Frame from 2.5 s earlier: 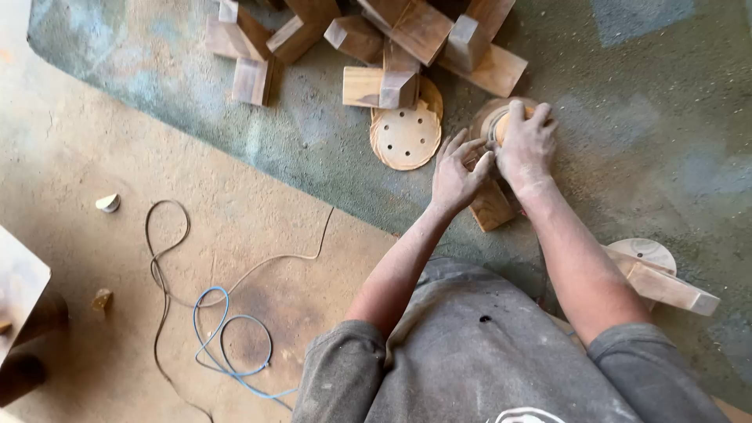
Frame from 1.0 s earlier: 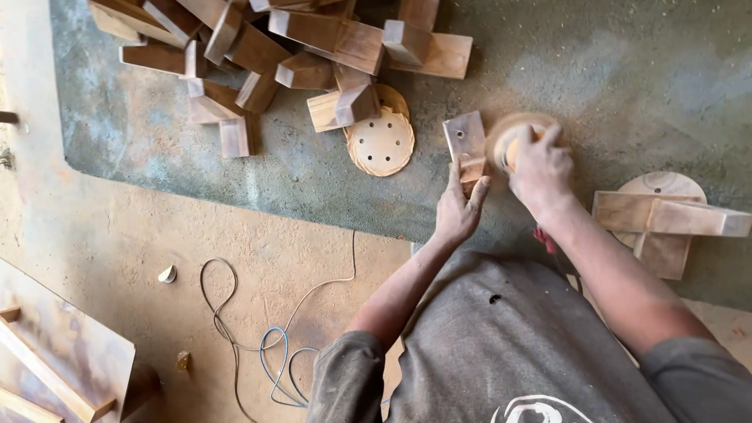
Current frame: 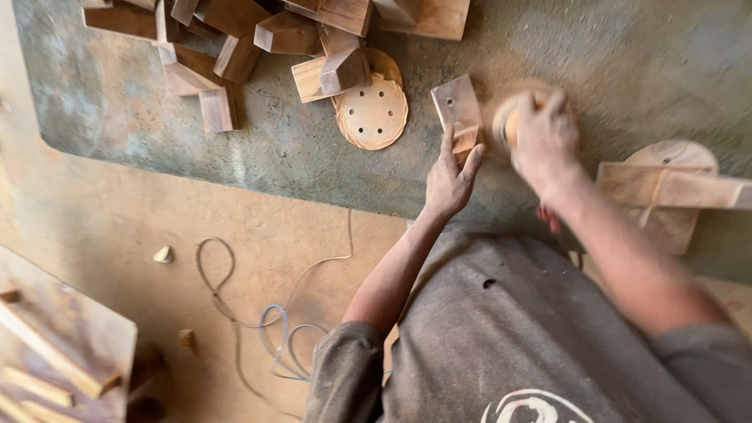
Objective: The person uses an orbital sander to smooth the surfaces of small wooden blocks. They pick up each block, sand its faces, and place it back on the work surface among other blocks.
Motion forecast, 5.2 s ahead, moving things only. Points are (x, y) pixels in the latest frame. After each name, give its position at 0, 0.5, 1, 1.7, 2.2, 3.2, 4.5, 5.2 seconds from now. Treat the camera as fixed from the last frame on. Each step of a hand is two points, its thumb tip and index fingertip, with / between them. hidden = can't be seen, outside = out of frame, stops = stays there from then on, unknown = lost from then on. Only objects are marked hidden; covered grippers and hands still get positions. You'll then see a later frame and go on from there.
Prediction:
orange orbital sander: (523, 123) (540, 134) (535, 151) (549, 118) (583, 114) (589, 155) (539, 150) (625, 217)
wooden corner block with leg: (463, 123) (465, 124) (467, 127) (465, 128) (468, 128) (497, 152) (491, 151) (456, 119)
left hand: (482, 149)/(448, 123) (484, 148)/(449, 123) (487, 151)/(451, 125) (488, 151)/(451, 127) (485, 153)/(449, 125) (489, 170)/(462, 154) (487, 162)/(462, 150) (468, 159)/(433, 117)
right hand: (518, 147)/(534, 105) (533, 161)/(560, 117) (530, 164)/(545, 119) (538, 147)/(552, 98) (570, 144)/(611, 86) (566, 171)/(632, 118) (538, 168)/(548, 123) (596, 232)/(668, 206)

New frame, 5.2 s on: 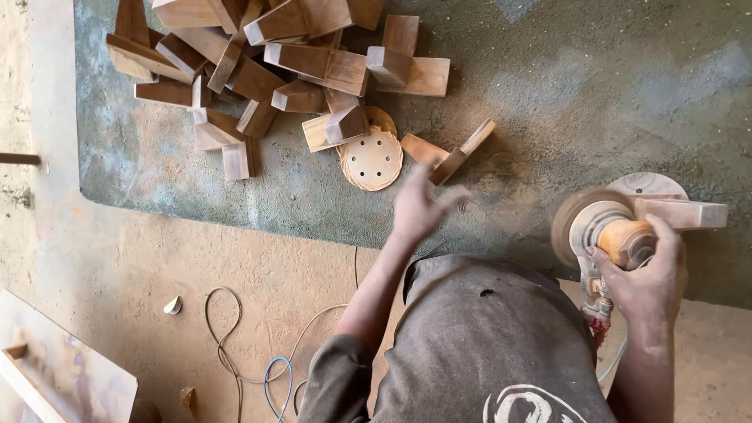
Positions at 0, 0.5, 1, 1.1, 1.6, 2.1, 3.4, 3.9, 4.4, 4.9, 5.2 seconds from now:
orange orbital sander: (613, 236) (551, 200) (530, 197) (528, 199) (544, 206) (553, 220) (475, 202) (459, 194) (463, 200) (603, 223) (654, 289)
wooden corner block with leg: (449, 155) (469, 184) (464, 180) (463, 179) (464, 179) (469, 178) (449, 160) (455, 146) (460, 146) (470, 180) (478, 179)
left hand: (462, 189)/(429, 155) (468, 204)/(463, 195) (462, 197)/(459, 189) (461, 197)/(459, 189) (463, 198)/(460, 190) (464, 195)/(466, 186) (465, 197)/(462, 178) (473, 199)/(469, 183) (469, 197)/(465, 173) (471, 202)/(466, 175) (459, 197)/(453, 175)
right hand: (590, 252)/(650, 223) (536, 222)/(561, 169) (528, 214)/(521, 178) (527, 213)/(520, 180) (538, 221)/(538, 185) (537, 233)/(574, 188) (475, 226)/(483, 180) (465, 223)/(466, 174) (469, 228)/(470, 181) (578, 240)/(627, 193) (630, 296)/(632, 296)

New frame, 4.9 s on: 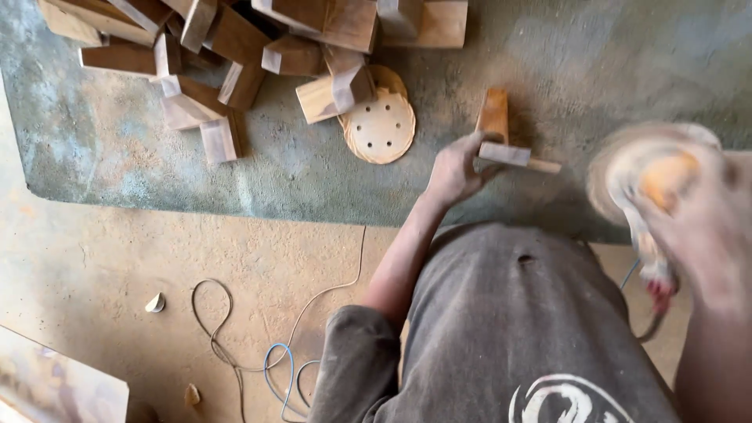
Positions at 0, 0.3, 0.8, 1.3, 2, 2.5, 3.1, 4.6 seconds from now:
orange orbital sander: (658, 179) (684, 244) (601, 166) (564, 141) (561, 152) (605, 153) (668, 215) (571, 130)
wooden corner block with leg: (503, 141) (514, 139) (497, 135) (504, 134) (510, 128) (513, 141) (538, 159) (500, 142)
left hand: (504, 166)/(498, 135) (492, 161)/(485, 136) (465, 164)/(455, 149) (466, 157)/(462, 145) (477, 149)/(476, 135) (468, 156)/(469, 146) (517, 169)/(510, 156) (509, 130)/(507, 120)
right hand: (626, 199)/(689, 144) (660, 254)/(658, 253) (583, 197)/(625, 146) (552, 173)/(567, 109) (562, 185)/(577, 124) (590, 182)/(616, 126) (631, 231)/(681, 210) (572, 145)/(585, 105)

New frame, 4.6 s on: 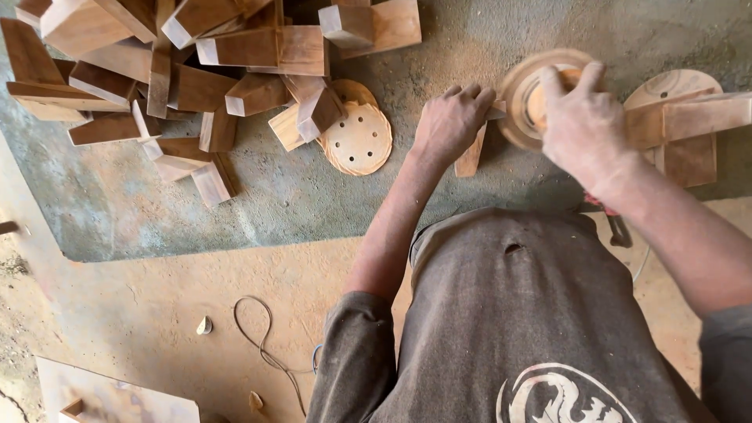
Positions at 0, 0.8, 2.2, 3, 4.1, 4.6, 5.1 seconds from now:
orange orbital sander: (550, 101) (582, 99) (613, 121) (601, 127) (492, 120) (482, 172) (483, 137)
wooden corner block with leg: (479, 127) (488, 118) (434, 131) (444, 136) (440, 138) (443, 143) (443, 137)
left hand: (486, 113)/(482, 103) (487, 109)/(482, 99) (398, 149)/(385, 137) (417, 163)/(404, 151) (450, 120)/(444, 95) (446, 122)/(437, 94) (459, 128)/(447, 103)
right hand: (553, 117)/(559, 72) (577, 123)/(598, 71) (597, 148)/(657, 80) (594, 153)/(626, 84) (497, 141)/(500, 86) (486, 186)/(476, 155) (499, 147)/(508, 119)

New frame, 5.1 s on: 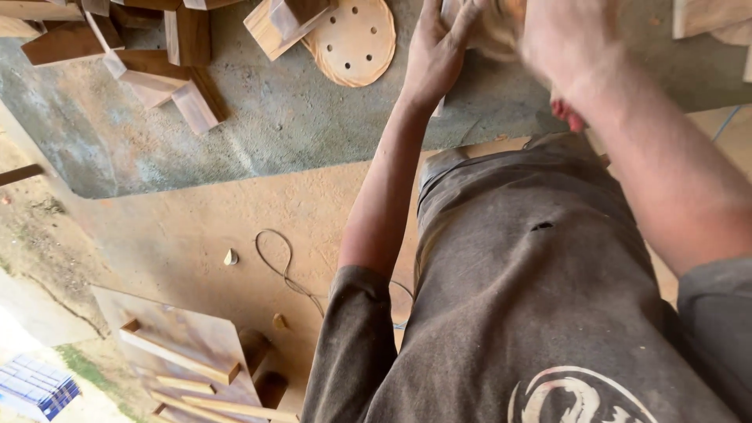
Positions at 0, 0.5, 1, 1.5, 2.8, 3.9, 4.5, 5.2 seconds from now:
orange orbital sander: (508, 21) (529, 41) (541, 50) (550, 30) (576, 67) (595, 29) (570, 21) (558, 19)
wooden corner block with leg: (456, 21) (453, 25) (456, 23) (460, 21) (476, 25) (483, 21) (471, 17) (466, 19)
left hand: (475, 4)/outside (481, 13)/outside (483, 13)/outside (488, 14)/outside (483, 8)/outside (491, 16)/outside stops
right hand: (527, 34)/outside (556, 80)/outside (544, 74)/(549, 5) (557, 60)/outside (556, 97)/(582, 28) (575, 70)/(608, 4) (550, 60)/outside (556, 58)/outside

